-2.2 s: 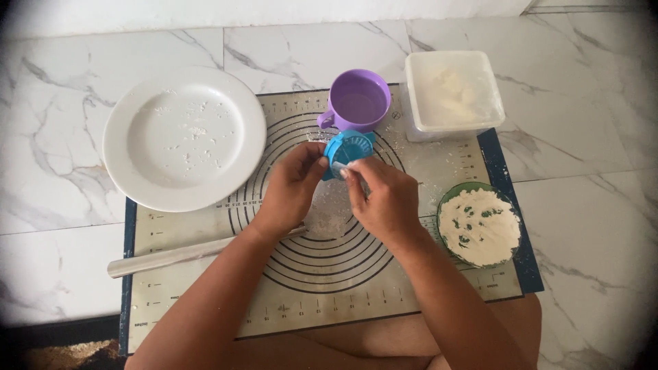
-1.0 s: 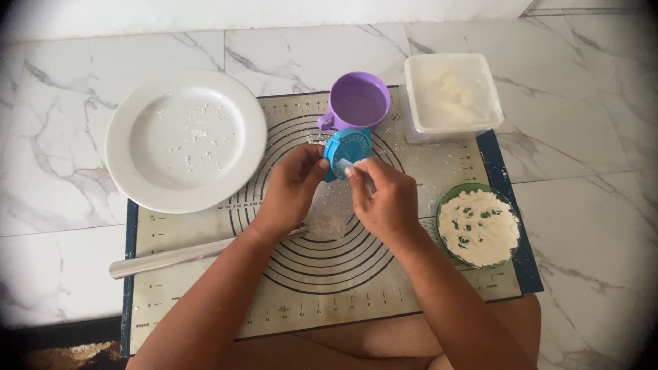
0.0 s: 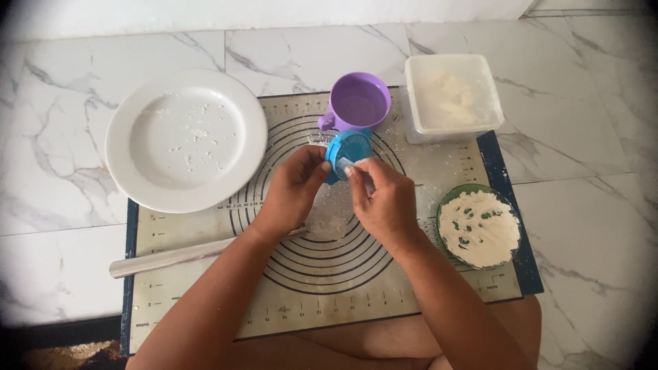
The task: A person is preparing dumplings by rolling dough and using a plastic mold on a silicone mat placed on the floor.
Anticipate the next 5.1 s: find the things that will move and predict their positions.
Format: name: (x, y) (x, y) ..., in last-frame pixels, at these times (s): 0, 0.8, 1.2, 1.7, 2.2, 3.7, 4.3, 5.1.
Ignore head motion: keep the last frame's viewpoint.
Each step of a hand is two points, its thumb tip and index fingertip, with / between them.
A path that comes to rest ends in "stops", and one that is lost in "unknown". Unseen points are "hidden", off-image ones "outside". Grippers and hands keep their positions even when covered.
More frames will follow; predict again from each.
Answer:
small clear plastic scraper: (347, 165) (347, 164) (349, 167) (344, 171) (340, 176) (340, 177) (342, 177) (343, 172)
left hand: (328, 166)/(335, 159) (328, 167)/(334, 162) (321, 162)/(328, 155) (319, 158)/(329, 153) (318, 157)/(329, 152) (324, 157)/(333, 155) (316, 153)/(327, 148) (328, 164)/(331, 149)

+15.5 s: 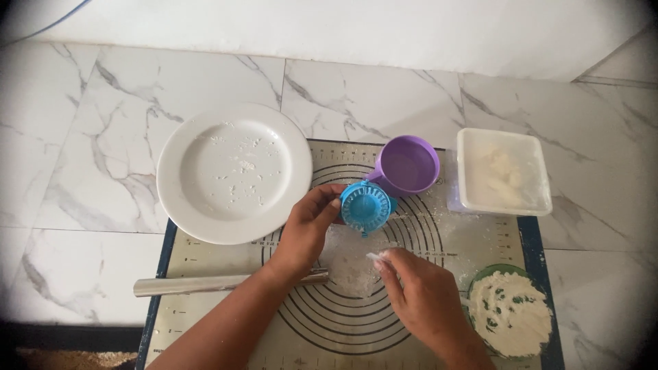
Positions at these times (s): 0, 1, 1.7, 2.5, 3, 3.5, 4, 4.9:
small clear plastic scraper: (375, 257) (358, 225) (364, 223) stops
right hand: (381, 267)/(383, 259) (360, 227)/(361, 226) (364, 224)/(367, 223) (366, 223)/(368, 224) (365, 225)/(369, 226) (366, 226)/(369, 227) (368, 225)/(370, 227) (372, 227)/(372, 227)

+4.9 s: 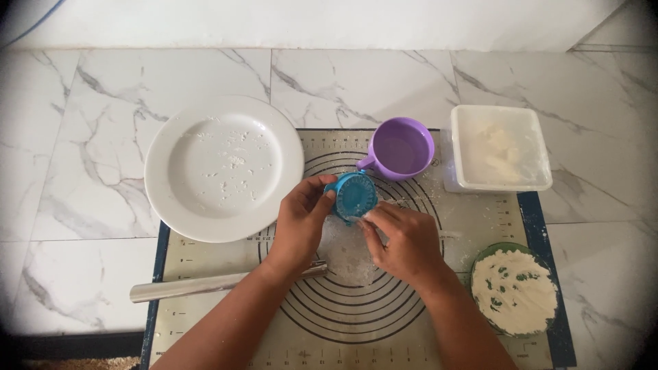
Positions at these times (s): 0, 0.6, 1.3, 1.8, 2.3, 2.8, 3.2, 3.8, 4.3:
blue plastic dumpling mold: (354, 196) (352, 197) (356, 196) (361, 196) (360, 196) (362, 194) (363, 191) (354, 210) (323, 176)
small clear plastic scraper: (359, 219) (358, 212) (355, 218) (355, 213) (358, 217) (355, 215) (365, 209) (377, 198) (369, 194)
left hand: (333, 194)/(337, 181) (332, 195)/(335, 183) (334, 197)/(338, 183) (338, 200)/(341, 187) (337, 201)/(341, 187) (340, 203)/(346, 189) (339, 204)/(344, 192) (344, 215)/(358, 210) (311, 191)/(313, 176)
right hand: (366, 220)/(366, 220) (364, 217)/(367, 217) (360, 221)/(363, 221) (357, 218)/(360, 223) (361, 219)/(365, 220) (359, 215)/(364, 215) (371, 214)/(377, 216) (392, 204)/(391, 200) (370, 286)/(365, 282)

